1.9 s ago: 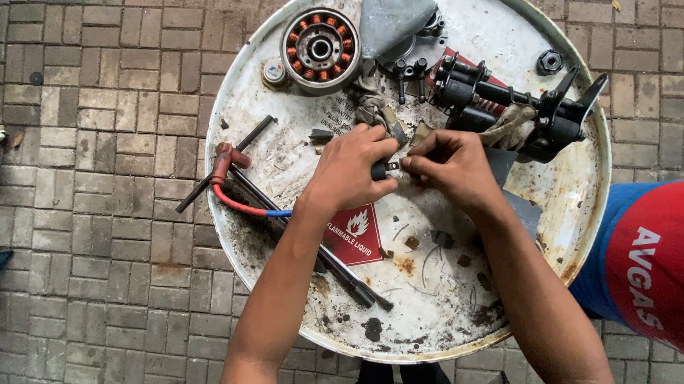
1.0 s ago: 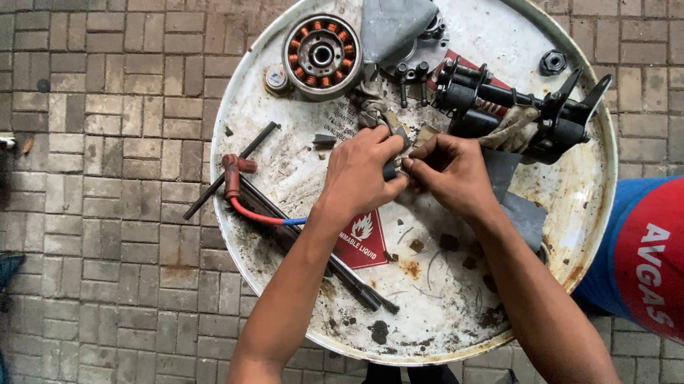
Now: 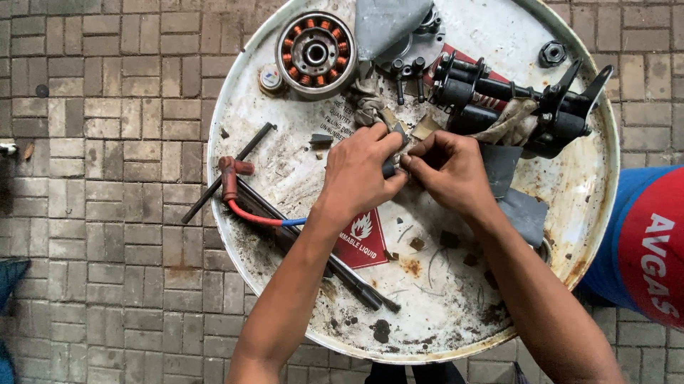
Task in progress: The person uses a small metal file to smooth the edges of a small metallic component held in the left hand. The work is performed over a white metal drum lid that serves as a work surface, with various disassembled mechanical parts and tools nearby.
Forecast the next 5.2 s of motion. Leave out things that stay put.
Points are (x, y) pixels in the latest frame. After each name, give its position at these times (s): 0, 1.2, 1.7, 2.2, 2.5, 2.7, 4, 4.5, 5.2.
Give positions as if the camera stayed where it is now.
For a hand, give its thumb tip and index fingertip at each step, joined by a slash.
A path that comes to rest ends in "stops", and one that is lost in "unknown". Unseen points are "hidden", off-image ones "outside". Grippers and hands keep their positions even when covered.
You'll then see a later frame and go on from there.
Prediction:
small grey rag: (366, 103) (366, 103) (366, 103) (366, 103) (371, 112) (375, 111) (417, 134) (418, 130) (396, 112)
left hand: (399, 175)/(388, 159) (400, 177)/(390, 160) (403, 181)/(389, 163) (365, 134)/(366, 109) (367, 131)/(367, 108) (368, 130)/(367, 107) (401, 148)/(406, 135) (394, 144)/(395, 129) (378, 131)/(377, 117)
right hand: (409, 161)/(408, 156) (409, 147)/(407, 143) (413, 152)/(414, 150) (411, 144)/(414, 138) (403, 148)/(407, 144) (403, 149)/(402, 148) (411, 151)/(417, 155) (409, 148)/(410, 152) (404, 151)/(408, 155)

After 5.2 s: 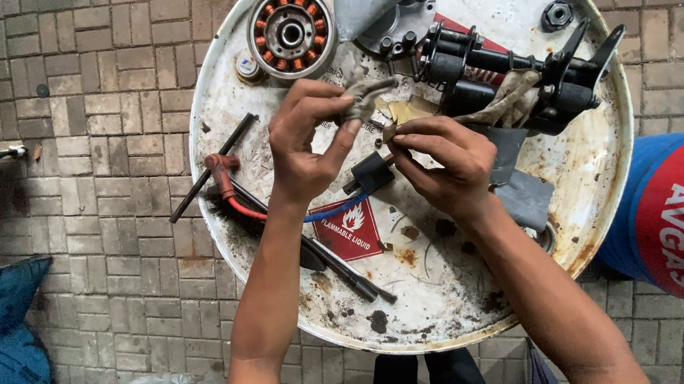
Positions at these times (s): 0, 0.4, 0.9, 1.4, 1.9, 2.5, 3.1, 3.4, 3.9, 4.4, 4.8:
ignition coil with red and blue lead and plug cap: (266, 218) (266, 218) (266, 218) (266, 218) (266, 218) (266, 218) (285, 219) stops
small grey rag: (364, 98) (399, 118) (383, 103) (353, 93) (391, 114) (350, 105) (358, 90) stops
small folded sandpaper piece: (389, 133) (398, 138) (398, 133) (403, 128) (404, 131) (403, 130) (398, 135) (400, 131) (396, 144) (393, 137) (393, 139)
left hand: (356, 118)/(353, 102) (388, 134)/(388, 121) (381, 124)/(375, 112) (352, 114)/(341, 100) (389, 135)/(382, 119) (358, 134)/(361, 130) (386, 162)/(379, 142) (398, 160)/(372, 136) (389, 144)/(372, 145) (381, 138)/(369, 145) (381, 139)/(367, 145)
right hand: (387, 138)/(391, 142) (405, 130)/(409, 132) (406, 129)/(413, 134) (406, 128)/(409, 130) (397, 137)/(402, 141) (411, 128)/(413, 128) (405, 131)/(401, 127) (407, 125)/(403, 122) (403, 138)/(399, 137) (392, 136)/(396, 139) (389, 138)/(396, 140)

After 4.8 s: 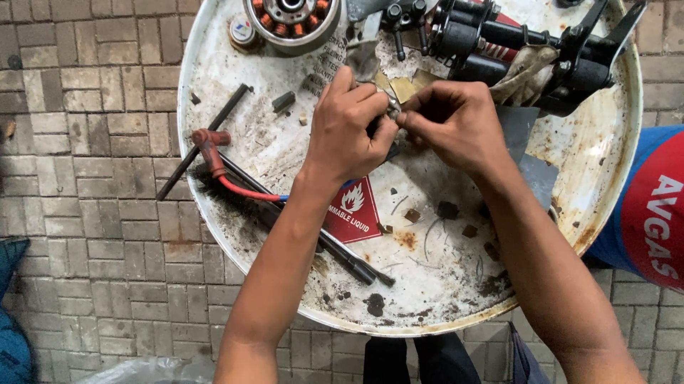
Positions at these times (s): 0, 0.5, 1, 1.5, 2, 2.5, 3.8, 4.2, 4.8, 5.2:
small folded sandpaper piece: (398, 116) (397, 114) (393, 115) (399, 116) (406, 107) (403, 122) (406, 118) (402, 123) (400, 110) (411, 97)
right hand: (394, 115)/(401, 118) (402, 116)/(396, 117) (398, 120)/(394, 122) (404, 120)/(401, 121) (408, 108)/(412, 111) (402, 125)/(404, 125) (410, 124)/(411, 124) (402, 126)/(404, 124) (404, 110)/(404, 116) (414, 98)/(418, 104)

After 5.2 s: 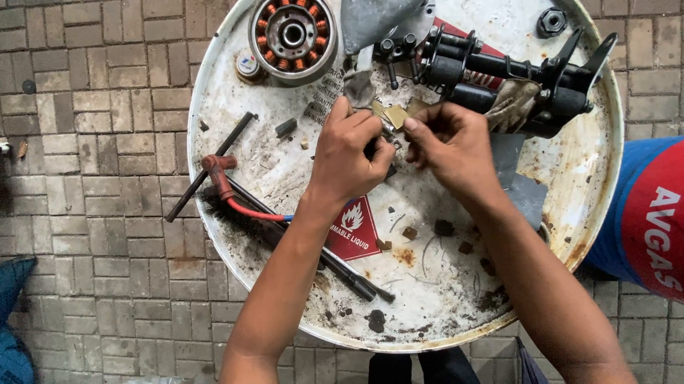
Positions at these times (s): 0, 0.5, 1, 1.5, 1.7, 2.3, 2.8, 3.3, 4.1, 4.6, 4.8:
small folded sandpaper piece: (405, 122) (399, 136) (398, 139) (396, 146) (397, 154) (396, 158) (397, 160) (398, 157) (403, 143) (398, 164) (398, 158)
left hand: (382, 142)/(371, 147) (381, 143)/(374, 148) (382, 144)/(375, 150) (393, 135)/(381, 147) (391, 134)/(380, 140) (398, 126)/(383, 150) stops
right hand: (408, 123)/(412, 128) (402, 139)/(404, 141) (406, 145)/(403, 145) (399, 147)/(399, 142) (402, 152)/(399, 149) (403, 156)/(400, 154) (405, 163)/(405, 165) (401, 156)/(401, 158) (409, 144)/(411, 146) (401, 167)/(398, 166) (403, 159)/(402, 161)

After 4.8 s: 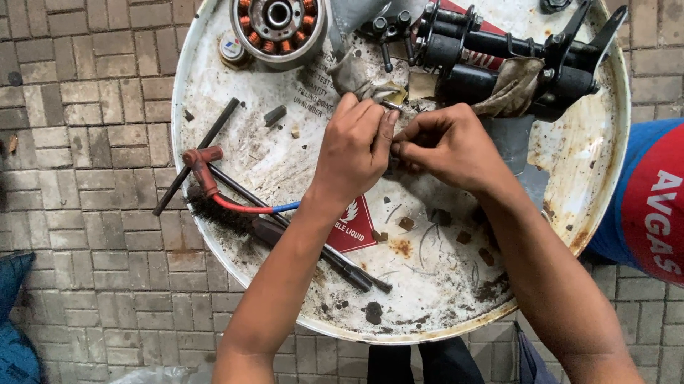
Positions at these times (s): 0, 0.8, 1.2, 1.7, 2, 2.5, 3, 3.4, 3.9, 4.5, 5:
small folded sandpaper piece: (393, 145) (395, 148) (396, 138) (399, 138) (397, 138) (402, 125) (402, 146) (397, 146) (396, 139) (396, 142) (396, 136)
right hand: (399, 146)/(397, 149) (399, 151)/(397, 149) (401, 142)/(400, 135) (398, 144)/(405, 135) (400, 141)/(406, 131) (405, 132)/(404, 126) (412, 146)/(405, 140) (401, 150)/(400, 147) (401, 138)/(403, 139) stops

